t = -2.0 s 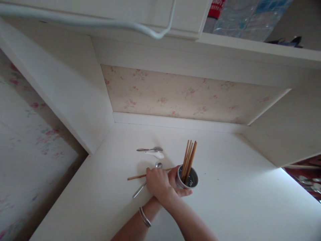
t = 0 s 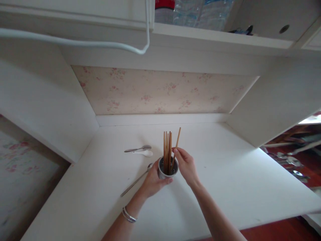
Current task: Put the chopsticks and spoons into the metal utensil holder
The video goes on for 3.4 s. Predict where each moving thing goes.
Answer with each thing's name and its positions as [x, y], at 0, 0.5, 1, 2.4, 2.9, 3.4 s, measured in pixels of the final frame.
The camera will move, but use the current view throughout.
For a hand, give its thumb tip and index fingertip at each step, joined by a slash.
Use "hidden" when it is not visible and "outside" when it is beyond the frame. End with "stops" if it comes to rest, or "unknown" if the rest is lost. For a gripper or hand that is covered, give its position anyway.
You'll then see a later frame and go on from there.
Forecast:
long thin metal spoon: [136, 181] [136, 181] [136, 181] [163, 154] stops
left hand: [175, 179]/[169, 159] [175, 180]/[170, 158] [166, 180]/[161, 163] [165, 147]/[163, 150] [166, 155]/[164, 156] [172, 177]/[168, 156]
right hand: [175, 149]/[171, 149] [172, 156]/[170, 149] [164, 176]/[170, 159] stops

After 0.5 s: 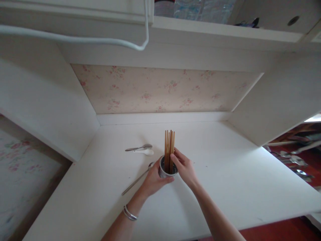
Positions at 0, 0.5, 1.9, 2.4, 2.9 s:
long thin metal spoon: [137, 179] [137, 179] [164, 153] stops
left hand: [176, 179]/[170, 158] [167, 180]/[162, 163] [166, 147]/[164, 149] [167, 155]/[165, 156] [173, 176]/[169, 155]
right hand: [173, 156]/[171, 148] [165, 176]/[171, 158] stops

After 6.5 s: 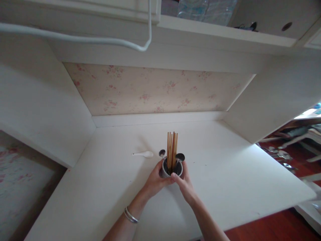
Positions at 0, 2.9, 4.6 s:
metal utensil holder: [172, 170] [179, 171] [207, 143]
long thin metal spoon: [164, 157] [171, 153] [204, 130]
metal tablespoon: [179, 159] [185, 158] [216, 133]
white ceramic spoon: [145, 154] [177, 166] [209, 138]
bunch of wooden chopsticks: [172, 151] [181, 146] [211, 124]
left hand: [177, 179]/[172, 158] [170, 162]/[171, 158] [159, 170]/[160, 172]
right hand: [172, 172]/[177, 157] [167, 174]/[174, 161] [202, 149]/[216, 141]

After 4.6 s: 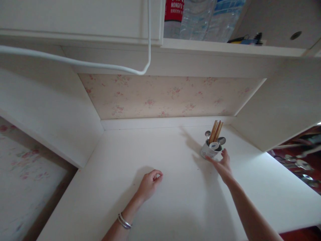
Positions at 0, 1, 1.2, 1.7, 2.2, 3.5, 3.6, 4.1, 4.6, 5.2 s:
metal utensil holder: [211, 151] [208, 149] [208, 149] [208, 149] [208, 149] [208, 149] [208, 149] [208, 149] [207, 150] [160, 189]
long thin metal spoon: [208, 137] [206, 136] [206, 136] [206, 136] [206, 136] [206, 136] [206, 136] [206, 136] [205, 135] [147, 167]
metal tablespoon: [221, 141] [219, 140] [219, 140] [219, 140] [219, 140] [219, 140] [219, 140] [219, 140] [217, 140] [155, 162]
white ceramic spoon: [214, 146] [212, 145] [212, 145] [212, 145] [212, 145] [212, 145] [212, 145] [212, 145] [211, 144] [155, 168]
bunch of wooden chopsticks: [216, 132] [214, 131] [214, 131] [214, 131] [214, 131] [214, 131] [214, 131] [214, 131] [212, 131] [145, 157]
left hand: [162, 176]/[163, 178] [161, 174]/[161, 181] [160, 174]/[161, 181] [161, 174]/[161, 181] [161, 174]/[161, 181] [161, 174]/[161, 181] [161, 174]/[161, 182] [161, 175]/[160, 182] [161, 176]/[160, 182] [145, 159]/[160, 161]
right hand: [207, 156]/[221, 148] [160, 171]/[161, 181] [160, 171]/[161, 181] [160, 171]/[161, 181] [160, 171]/[160, 180] [159, 171]/[160, 181] [165, 166]/[165, 177] [208, 158]/[224, 157] [200, 148]/[206, 144] [161, 182]/[156, 181]

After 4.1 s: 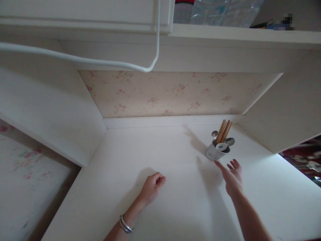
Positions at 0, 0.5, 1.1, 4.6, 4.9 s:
metal utensil holder: [216, 151] [215, 152] [165, 194] [179, 181] [171, 163]
long thin metal spoon: [215, 137] [213, 136] [151, 170] hidden hidden
metal tablespoon: [229, 142] [227, 142] [160, 165] [133, 133] [133, 133]
white ceramic spoon: [221, 147] [220, 146] [159, 171] [130, 148] [130, 148]
bunch of wooden chopsticks: [223, 132] [221, 132] [149, 160] [123, 143] [122, 143]
left hand: [166, 178]/[164, 184] [165, 178]/[164, 184] [149, 161]/[165, 162] [116, 143]/[117, 141] [117, 154]/[119, 151]
right hand: [216, 160]/[232, 158] [207, 149]/[213, 145] [166, 186]/[160, 184] [173, 188]/[179, 174] [166, 168]/[172, 158]

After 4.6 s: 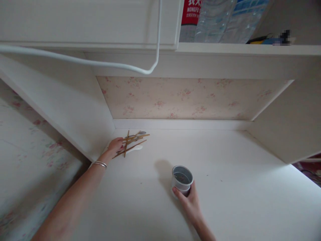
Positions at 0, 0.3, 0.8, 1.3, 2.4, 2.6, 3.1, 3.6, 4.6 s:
metal utensil holder: [182, 181] [174, 163] [157, 132] stops
left hand: [124, 141]/[125, 140] [124, 152]/[126, 149] [131, 175]/[133, 174] [131, 174]/[133, 174] [164, 170]/[158, 178] [164, 171]/[159, 180] [164, 170]/[159, 179] [165, 175]/[158, 181] [127, 136]/[121, 134]
right hand: [175, 188]/[182, 176] [169, 167]/[176, 159] [152, 137]/[160, 129] [155, 139]/[164, 129] [188, 179]/[196, 191] [186, 184]/[194, 196] [177, 193]/[181, 202] [175, 183]/[178, 193] [176, 178]/[178, 187]

